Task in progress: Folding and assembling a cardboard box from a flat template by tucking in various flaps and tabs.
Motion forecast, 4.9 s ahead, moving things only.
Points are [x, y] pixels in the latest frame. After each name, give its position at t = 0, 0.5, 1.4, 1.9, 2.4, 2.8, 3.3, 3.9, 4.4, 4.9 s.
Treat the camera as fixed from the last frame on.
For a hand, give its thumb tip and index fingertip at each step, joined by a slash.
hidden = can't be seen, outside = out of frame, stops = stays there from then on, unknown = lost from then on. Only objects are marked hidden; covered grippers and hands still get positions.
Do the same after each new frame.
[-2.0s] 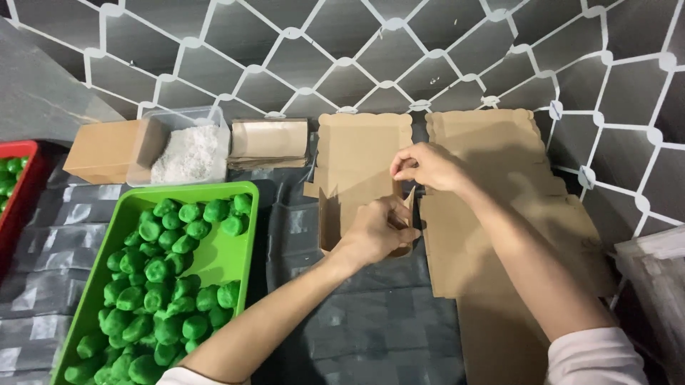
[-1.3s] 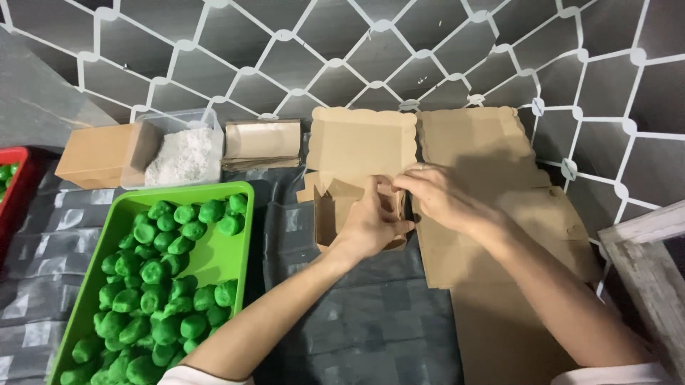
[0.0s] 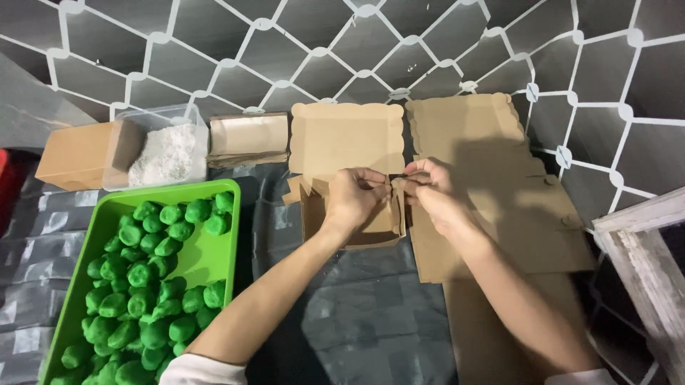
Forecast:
left hand: [386, 193]/[385, 183] [387, 194]/[392, 185] [391, 187]/[394, 183] [394, 181]/[395, 177] [395, 183]/[399, 184] [397, 187]/[400, 190] [328, 174]/[300, 160] [308, 194]/[304, 194] [301, 201]/[298, 197] [302, 203]/[289, 182]
right hand: [401, 182]/[404, 171] [394, 184]/[407, 165] [392, 184]/[405, 165] [399, 179]/[412, 148] [406, 178]/[415, 151] [391, 170]/[399, 163] [393, 184]/[415, 132] [306, 169]/[262, 165] [306, 183]/[298, 192] [315, 184]/[307, 188]

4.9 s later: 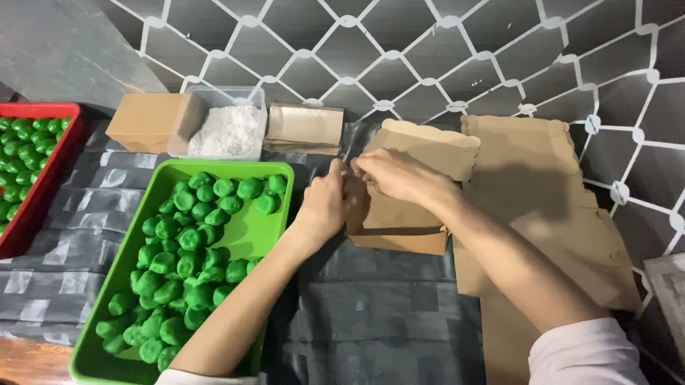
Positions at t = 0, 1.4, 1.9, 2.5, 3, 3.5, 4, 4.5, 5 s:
left hand: [353, 197]/[344, 174] [361, 189]/[358, 183] [366, 190]/[360, 186] [369, 194]/[375, 175] [374, 193]/[369, 185] [369, 195]/[363, 176] [373, 195]/[368, 180] [369, 194]/[365, 181] [378, 190]/[369, 185]
right hand: [374, 180]/[365, 182] [386, 188]/[351, 176] [380, 203]/[365, 191] [375, 204]/[378, 185] [384, 188]/[376, 183] [387, 195]/[379, 184] [384, 194]/[377, 189] [381, 194]/[377, 189] [378, 209]/[374, 200]

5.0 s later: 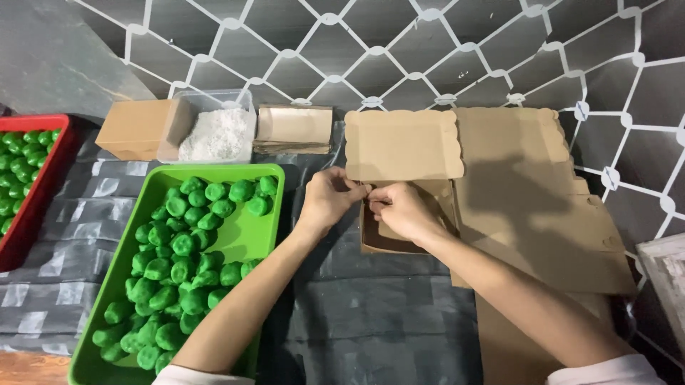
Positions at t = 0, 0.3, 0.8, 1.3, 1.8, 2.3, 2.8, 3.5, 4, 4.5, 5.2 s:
left hand: [364, 187]/[356, 183] [368, 193]/[352, 168] [377, 198]/[348, 153] [359, 219]/[361, 152] [372, 161]/[338, 135] [365, 149]/[355, 142] [348, 140]/[343, 131] [347, 135]/[355, 134] [355, 139]/[358, 135] [366, 140]/[364, 138] [371, 142]/[366, 140]
right hand: [365, 206]/[362, 198] [409, 174]/[398, 169] [441, 193]/[458, 147] [447, 209]/[442, 167] [451, 165]/[474, 120] [456, 157]/[464, 136] [424, 143]/[418, 132] [378, 124]/[370, 141] [378, 135]/[381, 130] [370, 152]/[371, 143] [367, 150]/[369, 141]

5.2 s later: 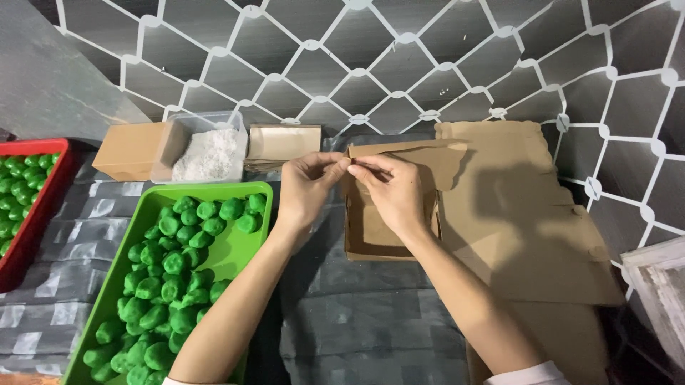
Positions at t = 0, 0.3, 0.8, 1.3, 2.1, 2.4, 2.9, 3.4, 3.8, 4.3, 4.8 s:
right hand: [351, 167]/[353, 159] [353, 169]/[355, 158] [359, 164]/[358, 157] [358, 165]/[355, 160] [354, 161]/[352, 158] [355, 160]/[354, 158] [352, 162]/[355, 160] [356, 162]/[353, 160] [352, 167]/[351, 162] [358, 166]/[352, 162] [429, 178]/[433, 141]

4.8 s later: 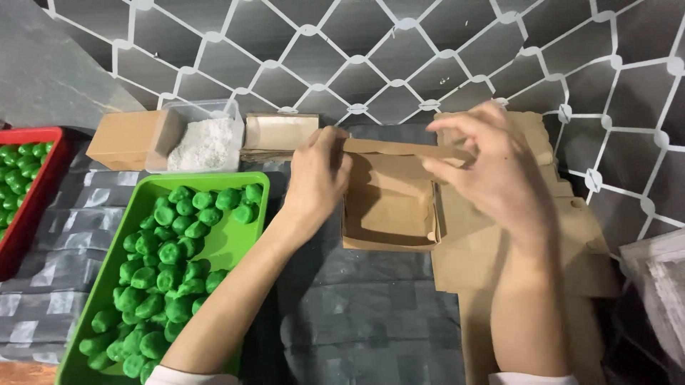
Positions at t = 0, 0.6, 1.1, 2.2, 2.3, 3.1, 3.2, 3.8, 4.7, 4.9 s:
left hand: [342, 156]/[345, 138] [339, 149]/[348, 138] [339, 149]/[347, 132] [438, 139]/[451, 137] [433, 141]/[448, 142] [440, 153]/[429, 147] [436, 155]/[432, 147] [432, 159]/[430, 148] [431, 152]/[433, 151] [430, 152]/[431, 152]
right hand: [428, 169]/[432, 131] [466, 150]/[451, 128] [445, 151]/[444, 130] [446, 139]/[443, 129] [451, 135]/[444, 127] [447, 146]/[443, 139] [446, 147]/[441, 141] [437, 151]/[436, 146] [442, 151]/[442, 144] [443, 150]/[441, 142]

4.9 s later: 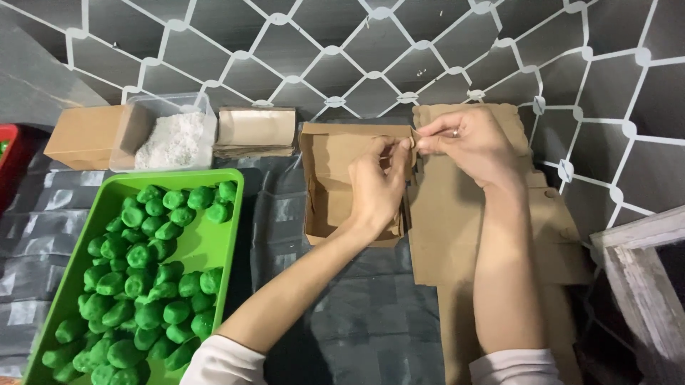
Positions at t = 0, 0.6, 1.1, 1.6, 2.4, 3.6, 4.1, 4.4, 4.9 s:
left hand: [406, 144]/[407, 144] [400, 141]/[405, 145] [401, 142]/[402, 135] [393, 163]/[402, 153] [309, 149]/[319, 125] [311, 178]/[305, 185] [326, 188]/[313, 175] [276, 150]/[275, 143] [294, 140]/[269, 128]
right hand: [419, 142]/[417, 134] [415, 146]/[414, 137] [405, 146]/[408, 126] [401, 130]/[404, 116] [415, 137]/[396, 120] [400, 165]/[413, 157] [391, 183]/[405, 182] [407, 149]/[416, 110] [405, 146]/[410, 108]

